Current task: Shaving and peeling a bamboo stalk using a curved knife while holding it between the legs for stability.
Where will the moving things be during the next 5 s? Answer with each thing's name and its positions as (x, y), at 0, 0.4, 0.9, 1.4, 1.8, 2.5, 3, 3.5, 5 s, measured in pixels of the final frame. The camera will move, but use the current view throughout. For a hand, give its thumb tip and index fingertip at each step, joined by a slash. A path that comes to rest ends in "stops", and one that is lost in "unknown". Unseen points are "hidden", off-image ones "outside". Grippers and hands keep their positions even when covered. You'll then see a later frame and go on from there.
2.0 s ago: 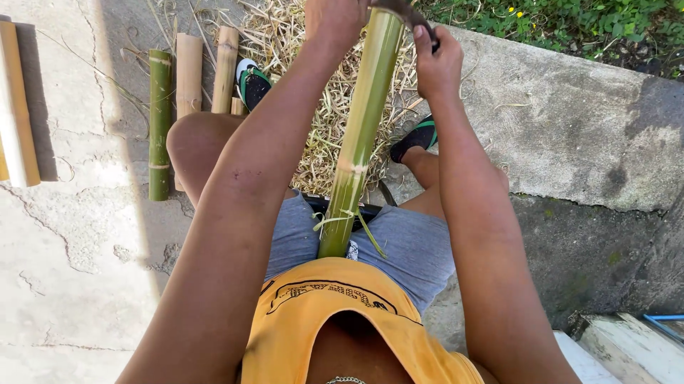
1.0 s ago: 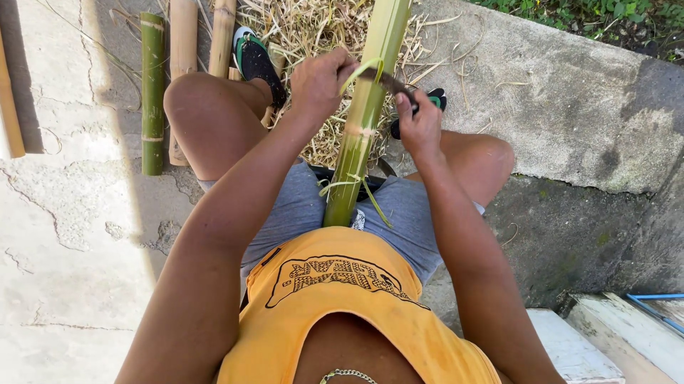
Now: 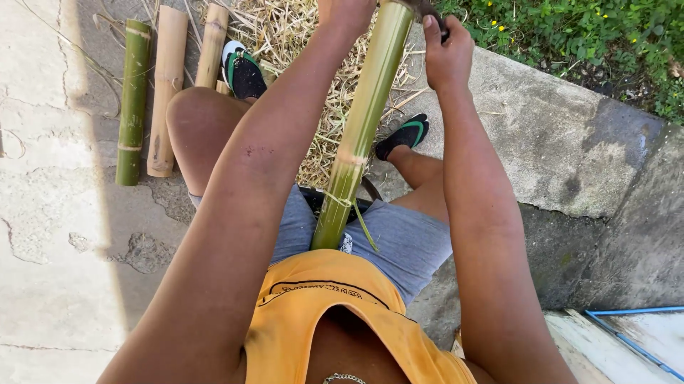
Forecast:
curved knife with dark handle: (425, 7) (426, 13) (399, 86) (378, 147) (401, 58) (376, 165) (366, 188) (413, 85) (422, 6)
right hand: (426, 17)/(436, 41) (426, 21)/(435, 42) (406, 96)/(413, 113) (386, 157)/(393, 169) (409, 71)/(418, 89) (384, 168)/(389, 176) (375, 191)/(383, 197) (432, 108)/(434, 89) (460, 9)/(451, 5)

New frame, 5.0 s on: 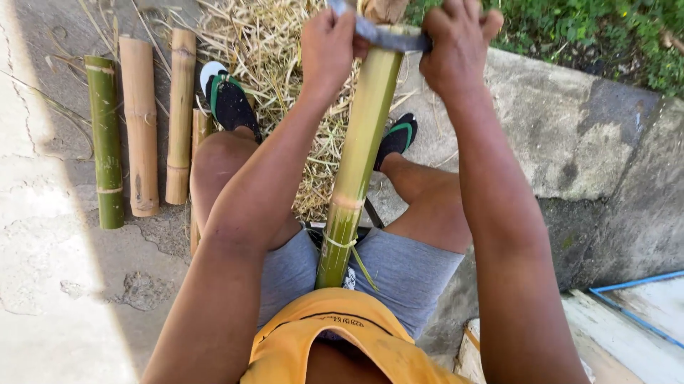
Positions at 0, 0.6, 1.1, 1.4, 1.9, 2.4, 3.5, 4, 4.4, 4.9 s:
curved knife with dark handle: (400, 42) (401, 56) (400, 69) (398, 48) (400, 59) (427, 16) (394, 114) (391, 81) (408, 19) (395, 74)
long partly peeled green bamboo stalk: (358, 160) (358, 160) (358, 160) (358, 160) (358, 160) (359, 152) (353, 143) stops
left hand: (348, 21)/(359, 39) (348, 27)/(361, 44) (349, 48)/(362, 61) (346, 27)/(361, 43) (352, 32)/(364, 46) (370, 63)/(351, 54) (347, 73)/(353, 92) (336, 44)/(347, 61) outside/(358, 3) (338, 39)/(348, 56)
right hand: (440, 40)/(431, 38) (446, 47)/(436, 49) (444, 64)/(436, 64) (445, 40)/(433, 39) (439, 49)/(432, 50) (450, 29)/(443, 24) (433, 118)/(424, 111) (432, 79)/(422, 77) (449, 28)/(437, 22) (435, 70)/(426, 70)

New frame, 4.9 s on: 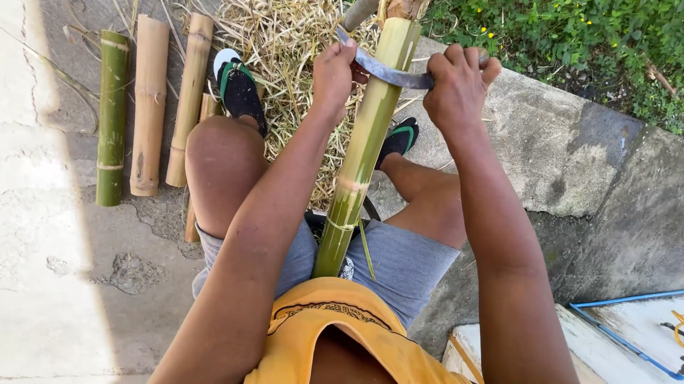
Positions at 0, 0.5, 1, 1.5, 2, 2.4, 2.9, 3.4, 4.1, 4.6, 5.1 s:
curved knife with dark handle: (404, 80) (412, 33) (393, 90) (413, 36) (396, 81) (392, 77) (414, 25) (408, 65) (406, 60) (377, 154) (389, 74)
left hand: (351, 42)/(360, 59) outside/(367, 10) (347, 43)/(354, 64) outside/(367, 11) (348, 33)/(355, 55) (342, 27)/(352, 47) outside/(372, 4) (378, 14)/(359, 23) (378, 39)/(371, 35) (349, 143)/(341, 144) (358, 57)/(350, 57)
right hand: (443, 80)/(434, 78) (450, 33)/(442, 33) (422, 96)/(417, 88) (445, 37)/(434, 31) (426, 87)/(422, 80) (429, 75)/(422, 72) (453, 28)/(445, 21) (416, 81)/(412, 94) (412, 66)/(418, 86) (383, 162)/(389, 174) (398, 82)/(402, 104)

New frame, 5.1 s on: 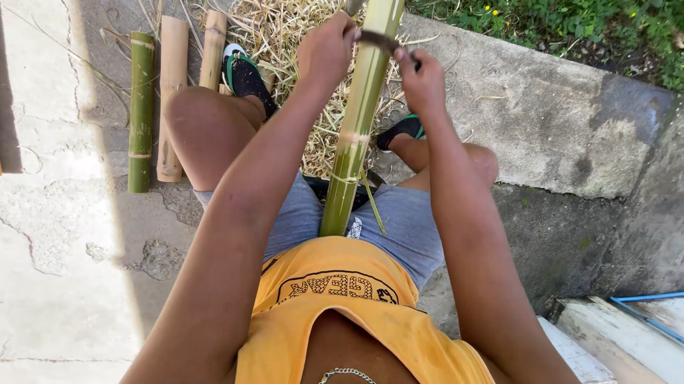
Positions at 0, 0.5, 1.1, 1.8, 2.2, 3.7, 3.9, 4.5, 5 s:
curved knife with dark handle: (389, 45) (402, 12) (371, 140) (390, 11) (385, 18) (400, 98) (395, 83) outside (396, 17)
long partly peeled green bamboo stalk: (360, 115) (360, 115) (360, 115) (360, 115) (360, 115) (361, 88) stops
left hand: (357, 29)/(351, 31) (359, 2)/(351, 13) (342, 128)/(337, 129) (353, 4)/(349, 10) unknown
right hand: (398, 53)/(404, 77) (407, 20)/(419, 45) (380, 147)/(390, 161) (398, 20)/(408, 47) (390, 24)/(407, 47) (419, 124)/(406, 143) (411, 97)/(406, 119) outside (404, 27)/(411, 49)

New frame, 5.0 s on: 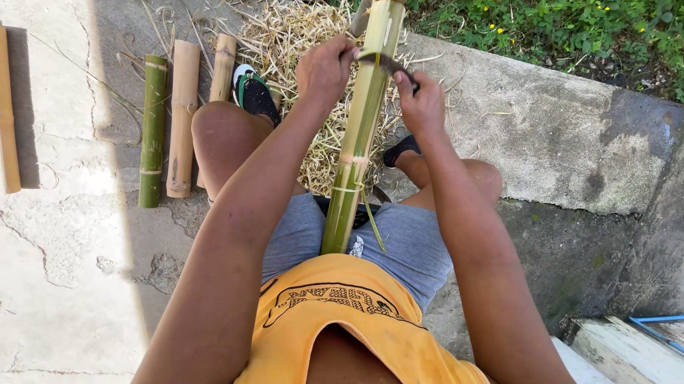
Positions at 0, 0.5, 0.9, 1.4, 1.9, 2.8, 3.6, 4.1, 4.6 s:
curved knife with dark handle: (389, 65) (364, 188) (363, 175) (383, 73) (402, 4) (361, 185) (365, 179) (397, 31) (416, 6)
left hand: (355, 50)/(350, 53) (334, 177)/(327, 179) (333, 172)/(323, 174) (349, 61)/(344, 64) outside/(344, 5) (329, 171)/(324, 175) (338, 171)/(330, 169) (367, 27)/(359, 26) unknown
right hand: (397, 74)/(405, 91) (373, 190)/(375, 194) (373, 181)/(376, 191) (390, 79)/(399, 99) (401, 7)/(417, 31) (370, 188)/(375, 193) (374, 183)/(377, 193) (405, 43)/(411, 64) (408, 1)/(412, 18)

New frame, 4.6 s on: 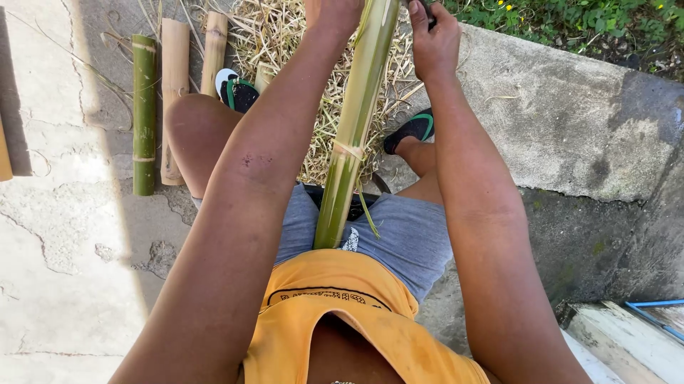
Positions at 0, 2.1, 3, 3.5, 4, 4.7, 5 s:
curved knife with dark handle: (421, 5) (401, 26) (364, 184) (390, 35) (399, 25) (355, 192) (403, 141)
right hand: (413, 2)/(416, 17) (407, 39)/(414, 61) (371, 188)/(377, 192) (397, 47)/(406, 69) (406, 38)/(403, 55) (364, 191)/(372, 198) (420, 170)/(406, 182)

